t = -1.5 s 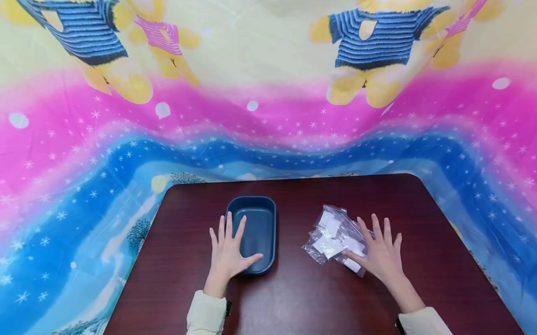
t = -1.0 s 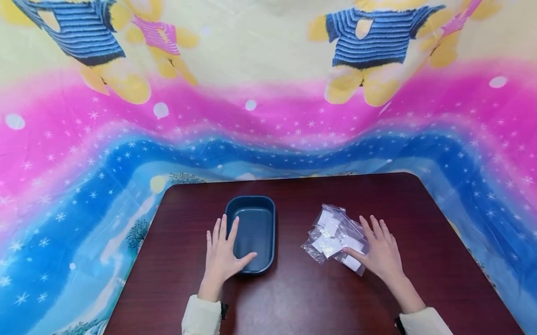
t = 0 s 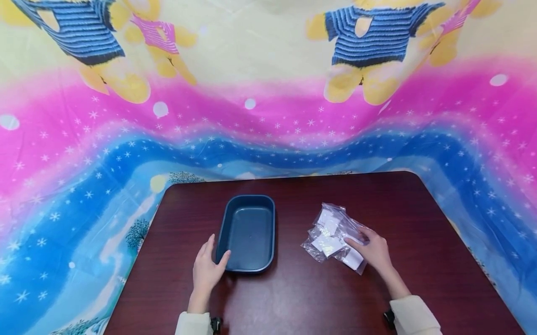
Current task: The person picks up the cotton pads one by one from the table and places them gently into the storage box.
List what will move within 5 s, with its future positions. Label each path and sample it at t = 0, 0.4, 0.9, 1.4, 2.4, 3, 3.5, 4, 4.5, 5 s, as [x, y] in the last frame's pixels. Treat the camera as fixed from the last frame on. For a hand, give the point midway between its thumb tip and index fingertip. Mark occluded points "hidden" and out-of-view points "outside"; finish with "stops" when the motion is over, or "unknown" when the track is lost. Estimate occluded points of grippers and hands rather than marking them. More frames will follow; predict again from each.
cotton pad in clear plastic bag: [332, 245] [332, 245] [332, 245] [332, 245] [335, 232] [323, 220] [299, 217] [264, 229] [247, 240] [248, 246]
left hand: [224, 244] [220, 253] [222, 257] stops
right hand: [356, 235] [351, 236] [346, 238] [348, 239] [353, 227] [342, 220] [317, 215] [280, 226] [259, 232] [273, 225]

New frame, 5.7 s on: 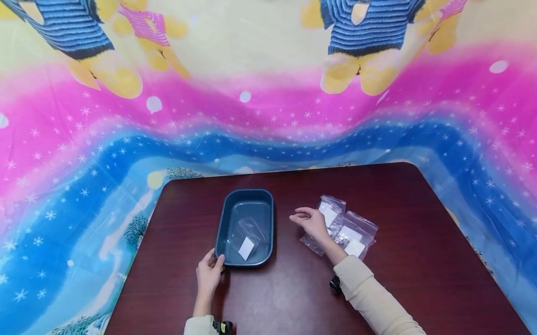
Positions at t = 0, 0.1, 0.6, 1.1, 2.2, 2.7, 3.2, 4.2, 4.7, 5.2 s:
cotton pad in small clear bag: [331, 215] [331, 215] [331, 215] [331, 215] [334, 209] [336, 208] [335, 207] [306, 201] [282, 207] [263, 215]
right hand: [295, 215] [299, 214] [321, 210] [333, 211] [340, 211] [345, 207] [343, 205] [314, 199] [289, 205] [270, 211]

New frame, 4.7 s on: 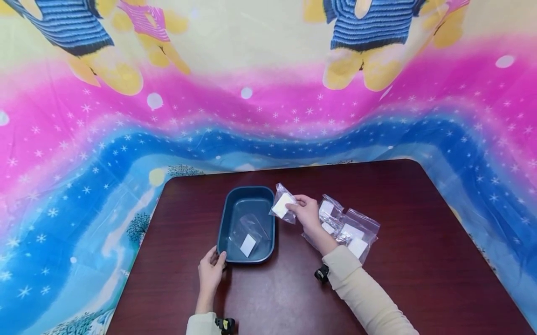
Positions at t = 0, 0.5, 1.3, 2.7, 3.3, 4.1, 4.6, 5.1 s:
cotton pad in small clear bag: [284, 205] [265, 212] [254, 216] stops
right hand: [291, 202] [272, 209] [262, 213] [275, 213] [292, 217] [322, 224] [343, 228] [364, 232]

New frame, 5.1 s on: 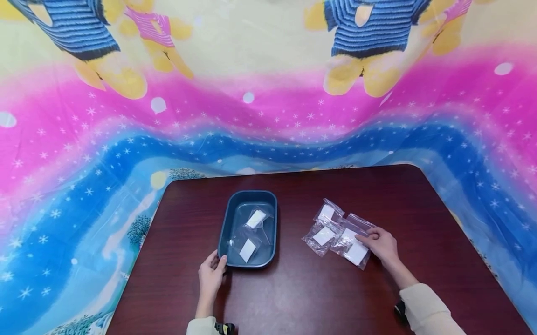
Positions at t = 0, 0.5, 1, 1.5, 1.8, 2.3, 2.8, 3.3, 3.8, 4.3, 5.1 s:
cotton pad in larger clear zip bag: [357, 247] [357, 247] [360, 244] [361, 237] [358, 231] [351, 221] [331, 212] [310, 207] [284, 208] [256, 219] [253, 228]
right hand: [365, 236] [379, 238] [377, 234] [374, 223] [372, 217] [364, 207] [344, 200] [321, 194] [294, 195] [264, 206] [265, 214]

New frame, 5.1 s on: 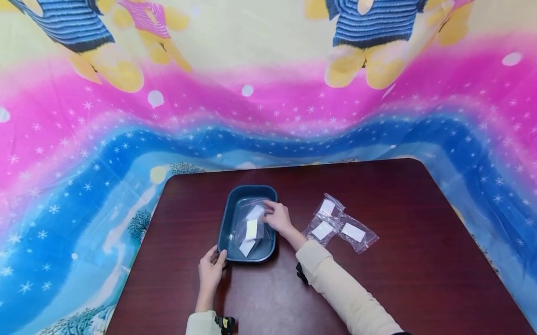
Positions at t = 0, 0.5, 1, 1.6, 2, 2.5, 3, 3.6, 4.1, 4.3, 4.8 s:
right hand: [264, 209] [277, 210] [296, 212] [317, 216] [331, 219] [351, 220] [363, 225] [368, 233] stops

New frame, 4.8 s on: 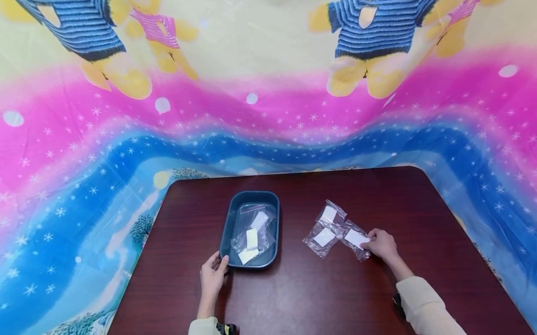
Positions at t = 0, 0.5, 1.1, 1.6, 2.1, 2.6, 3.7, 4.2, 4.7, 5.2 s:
cotton pad in crinkled clear bag: [357, 239] [360, 234] [357, 227] [342, 219] [321, 210] [293, 206] [256, 217] [256, 223] stops
right hand: [370, 244] [373, 238] [370, 229] [355, 221] [334, 213] [306, 208] [267, 215] [270, 213] [284, 216] [302, 219]

